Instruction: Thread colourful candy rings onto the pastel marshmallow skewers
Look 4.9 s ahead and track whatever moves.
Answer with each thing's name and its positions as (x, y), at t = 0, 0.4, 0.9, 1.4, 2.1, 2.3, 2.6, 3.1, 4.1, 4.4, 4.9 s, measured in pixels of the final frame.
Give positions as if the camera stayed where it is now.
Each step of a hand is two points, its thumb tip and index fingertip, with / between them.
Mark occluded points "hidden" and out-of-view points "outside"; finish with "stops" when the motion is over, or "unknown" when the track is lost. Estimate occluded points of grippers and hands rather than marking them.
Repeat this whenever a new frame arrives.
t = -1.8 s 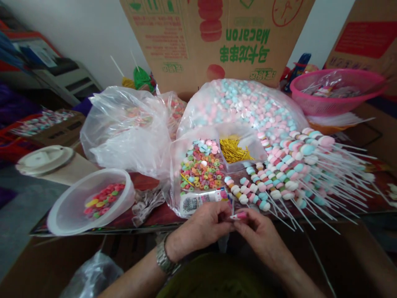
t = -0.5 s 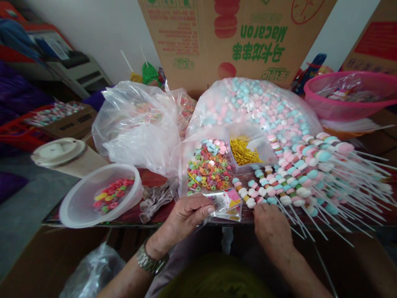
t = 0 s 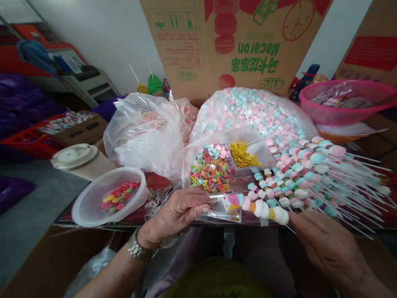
clear printed candy wrapper: (220, 203) (226, 200) (219, 191) (218, 185) (226, 211) (225, 210) (222, 226) (206, 226) (170, 227) (179, 223) (193, 226)
pastel marshmallow skewer: (264, 209) (252, 212) (224, 199) (219, 186) (225, 213) (224, 213) (218, 237) (200, 235) (165, 231) (174, 227) (190, 230)
gold twist tie: hidden hidden hidden hidden hidden hidden hidden hidden (201, 177) (193, 188) (196, 200)
left hand: (207, 208)/(217, 207) (223, 198)/(224, 187) (229, 177)/(231, 182) (240, 194)/(247, 210) (233, 220)/(238, 216) (231, 215)/(237, 214) (235, 222)/(232, 231) (222, 252)/(217, 253) (174, 204)/(178, 206) (182, 201)/(185, 205) (194, 203)/(199, 215)
right hand: (295, 227)/(283, 218) (276, 229)/(266, 228) (237, 221)/(234, 232) (238, 218)/(230, 220) (253, 207)/(249, 212) (251, 201)/(246, 187) (238, 211)/(239, 223) (226, 250)/(231, 260) (207, 180)/(204, 183) (195, 187)/(191, 191) (202, 204)/(196, 184)

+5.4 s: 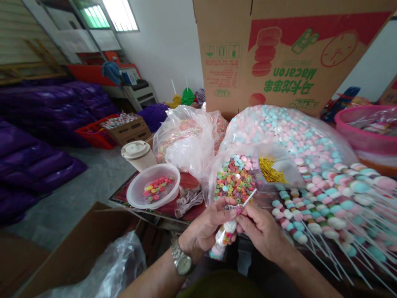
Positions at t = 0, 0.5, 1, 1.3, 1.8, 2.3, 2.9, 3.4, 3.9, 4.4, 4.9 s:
clear printed candy wrapper: (225, 235) (237, 213) (303, 236) outside hidden hidden hidden hidden hidden hidden hidden
pastel marshmallow skewer: (224, 237) (237, 213) (303, 236) outside hidden hidden hidden hidden hidden hidden hidden
clear printed candy wrapper: (239, 215) (239, 215) (239, 215) (248, 216) (245, 206) (259, 216) (275, 240) (259, 217) (257, 212) (257, 211) (260, 212)
left hand: (238, 214)/(237, 204) (234, 219)/(236, 229) (275, 252)/(271, 214) (248, 207)/(244, 205) (245, 210)/(245, 206) (244, 204)/(246, 201) (278, 251)/(280, 237) (252, 215)/(251, 223) (248, 210)/(250, 215) (249, 205)/(246, 214) (253, 208)/(247, 218)
right hand: (241, 213)/(241, 226) (241, 218)/(242, 232) (304, 245)/(293, 237) unknown

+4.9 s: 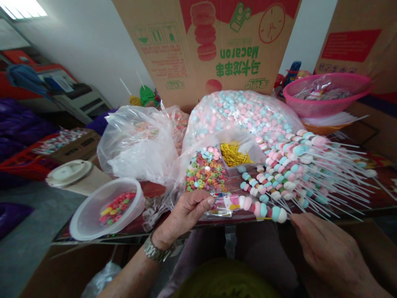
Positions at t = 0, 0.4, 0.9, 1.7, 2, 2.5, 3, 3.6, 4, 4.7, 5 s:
clear printed candy wrapper: (221, 203) (220, 201) (229, 208) (242, 208) (223, 191) (217, 193) (216, 192) (213, 186) (210, 190) (222, 208) (220, 210)
pastel marshmallow skewer: (262, 209) (261, 205) (254, 216) (244, 209) (231, 198) (230, 198) (221, 196) (213, 186) (210, 190) (221, 210) (220, 212)
left hand: (213, 201)/(210, 213) (211, 199)/(213, 210) (223, 204)/(222, 212) (248, 184)/(239, 176) (215, 170)/(215, 168) (203, 168)/(212, 177) (207, 172)/(220, 181) (223, 175)/(221, 183) (243, 208)/(249, 215) (229, 204)/(231, 215) (227, 206)/(228, 220)
right hand: (300, 227)/(291, 219) (295, 228)/(290, 220) (291, 228)/(278, 229) (258, 216)/(252, 222) (246, 213)/(253, 227) (258, 213)/(249, 207) (242, 215)/(235, 215) (230, 211)/(228, 220) (237, 208)/(231, 211) (243, 201)/(241, 193) (226, 207)/(229, 216)

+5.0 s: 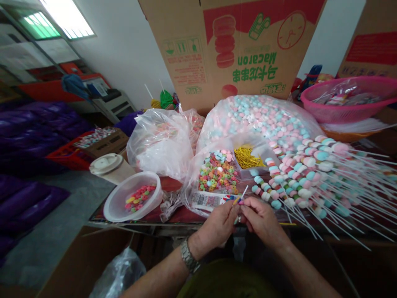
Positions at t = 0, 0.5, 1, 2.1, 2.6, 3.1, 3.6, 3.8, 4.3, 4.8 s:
clear printed candy wrapper: (233, 207) (212, 243) hidden (211, 207) (211, 207) (216, 202) (212, 205) (215, 205) (221, 216) (214, 236)
pastel marshmallow skewer: (232, 209) (209, 247) hidden (210, 208) (211, 207) (217, 204) (212, 207) (214, 206) (220, 218) (214, 236)
gold twist tie: hidden hidden hidden hidden hidden hidden (247, 153) (231, 174) (227, 199) (227, 212)
left hand: (240, 205)/(239, 218) (237, 219)/(236, 231) (222, 234)/(217, 239) (216, 186)/(216, 192) (217, 186)/(217, 191) (218, 181)/(219, 189) (215, 184)/(216, 191) (219, 184)/(220, 192) (226, 201)/(227, 212) (225, 214)/(229, 207)
right hand: (239, 205)/(241, 214) (238, 218)/(226, 209) (225, 232)/(227, 241) (245, 160)/(246, 157) (244, 156)/(245, 154) (252, 150)/(249, 150) (245, 155)/(247, 158) (235, 171)/(235, 178) (227, 201)/(235, 210) (226, 215)/(231, 227)

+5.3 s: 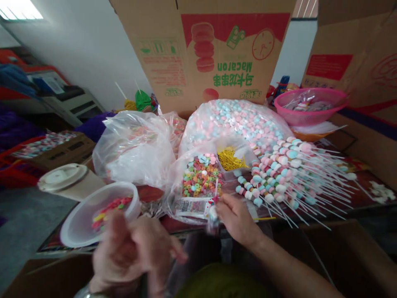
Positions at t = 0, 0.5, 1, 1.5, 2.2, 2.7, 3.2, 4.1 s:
clear printed candy wrapper: (213, 215) (265, 219) hidden hidden hidden hidden hidden hidden
pastel marshmallow skewer: (213, 215) (265, 219) hidden hidden hidden hidden hidden hidden
clear printed candy wrapper: (195, 207) (195, 207) (212, 209) (209, 199) (233, 201) (218, 197) (225, 210) (227, 217)
pastel marshmallow skewer: hidden hidden hidden hidden (256, 178) (267, 184) (256, 214) (242, 219)
left hand: (152, 208)/(181, 219) (247, 244)/(246, 249) (211, 203)/(213, 203) (202, 208)/(204, 197) (228, 203)/(227, 211) (210, 198)/(215, 199) (220, 205)/(225, 206) (234, 214)/(233, 217)
right hand: (211, 213)/(214, 227) (262, 241)/(256, 236) (286, 233)/(282, 225) (220, 191)/(221, 201) (252, 186)/(257, 199) (285, 202)/(282, 197) (291, 219)/(280, 220) (263, 227)/(263, 238)

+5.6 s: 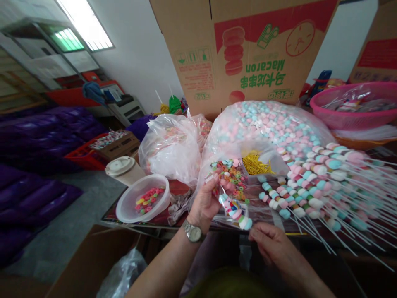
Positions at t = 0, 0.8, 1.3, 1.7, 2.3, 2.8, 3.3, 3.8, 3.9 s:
clear printed candy wrapper: (226, 203) (229, 202) (230, 207) (232, 203) (227, 191) (248, 200) (241, 210) (227, 244) (230, 240)
pastel marshmallow skewer: (234, 211) (238, 211) (235, 211) (235, 209) (227, 191) (247, 199) (240, 212) (226, 245) (228, 243)
left hand: (219, 173)/(221, 173) (229, 181)/(232, 181) (219, 181)/(230, 187) (225, 180)/(236, 186) (245, 195)/(248, 212) (239, 212)/(241, 193) (253, 216)/(252, 225) (252, 231)/(250, 239) (249, 243)/(248, 248)
right hand: (250, 225)/(252, 243) (255, 233)/(258, 252) (258, 238)/(251, 238) (248, 230)/(253, 248) (248, 225)/(240, 229) (270, 214)/(276, 231) (255, 213)/(254, 215) (254, 227)/(244, 219) (253, 231)/(248, 231)

